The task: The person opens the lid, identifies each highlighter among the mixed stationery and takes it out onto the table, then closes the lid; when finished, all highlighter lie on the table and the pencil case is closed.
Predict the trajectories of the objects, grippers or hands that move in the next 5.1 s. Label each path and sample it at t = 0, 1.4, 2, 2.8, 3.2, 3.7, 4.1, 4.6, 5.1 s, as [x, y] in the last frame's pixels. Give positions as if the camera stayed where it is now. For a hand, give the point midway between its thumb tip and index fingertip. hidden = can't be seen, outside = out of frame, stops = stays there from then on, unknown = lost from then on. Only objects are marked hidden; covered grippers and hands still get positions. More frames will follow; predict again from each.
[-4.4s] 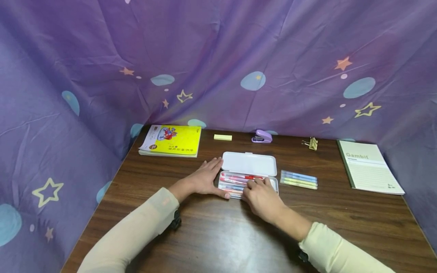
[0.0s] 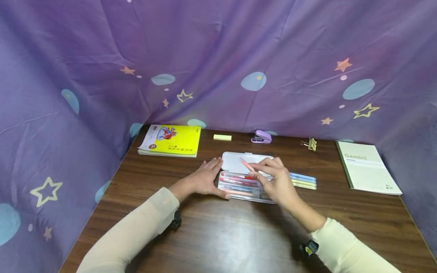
peach-orange highlighter: [253, 171] [298, 188] [299, 189] stops
peach-orange highlighter: [238, 193] [238, 193] [238, 193] [238, 193] [238, 187] [239, 186] [233, 188] [236, 184] [272, 182]
right hand: [255, 169] [300, 186] [299, 187] [255, 196] [257, 188] [254, 184] [241, 187] [249, 182] [278, 181]

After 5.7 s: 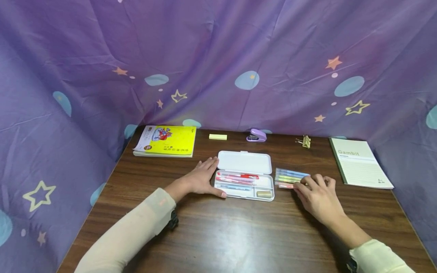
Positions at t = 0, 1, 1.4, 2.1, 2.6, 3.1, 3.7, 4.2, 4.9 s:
right hand: [299, 185] [295, 186] [295, 185] [294, 184] [284, 183] [255, 188] [249, 189] [238, 188] [241, 182]

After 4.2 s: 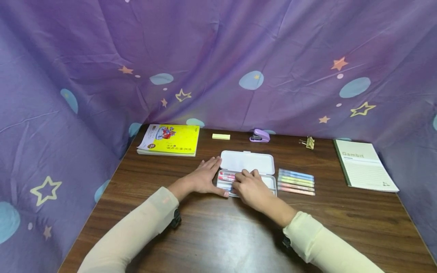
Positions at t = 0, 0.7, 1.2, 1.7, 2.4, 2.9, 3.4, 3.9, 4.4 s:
light blue highlighter: [231, 187] [236, 179] [251, 177] [275, 176] [292, 190] [292, 193] [291, 193] [291, 193] [303, 196]
right hand: [241, 188] [243, 182] [259, 175] [278, 175] [299, 186] [298, 189] [298, 189] [298, 190] [284, 184]

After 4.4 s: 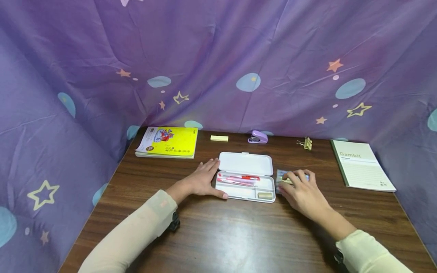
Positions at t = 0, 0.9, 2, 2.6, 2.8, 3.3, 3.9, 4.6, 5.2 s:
pink highlighter: [238, 180] [238, 180] [235, 179] [235, 178] [247, 170] [278, 165] [301, 173] [304, 185] [293, 198]
right hand: [283, 184] [257, 179] [246, 178] [247, 176] [255, 170] [282, 164] [304, 173] [310, 187] [298, 196]

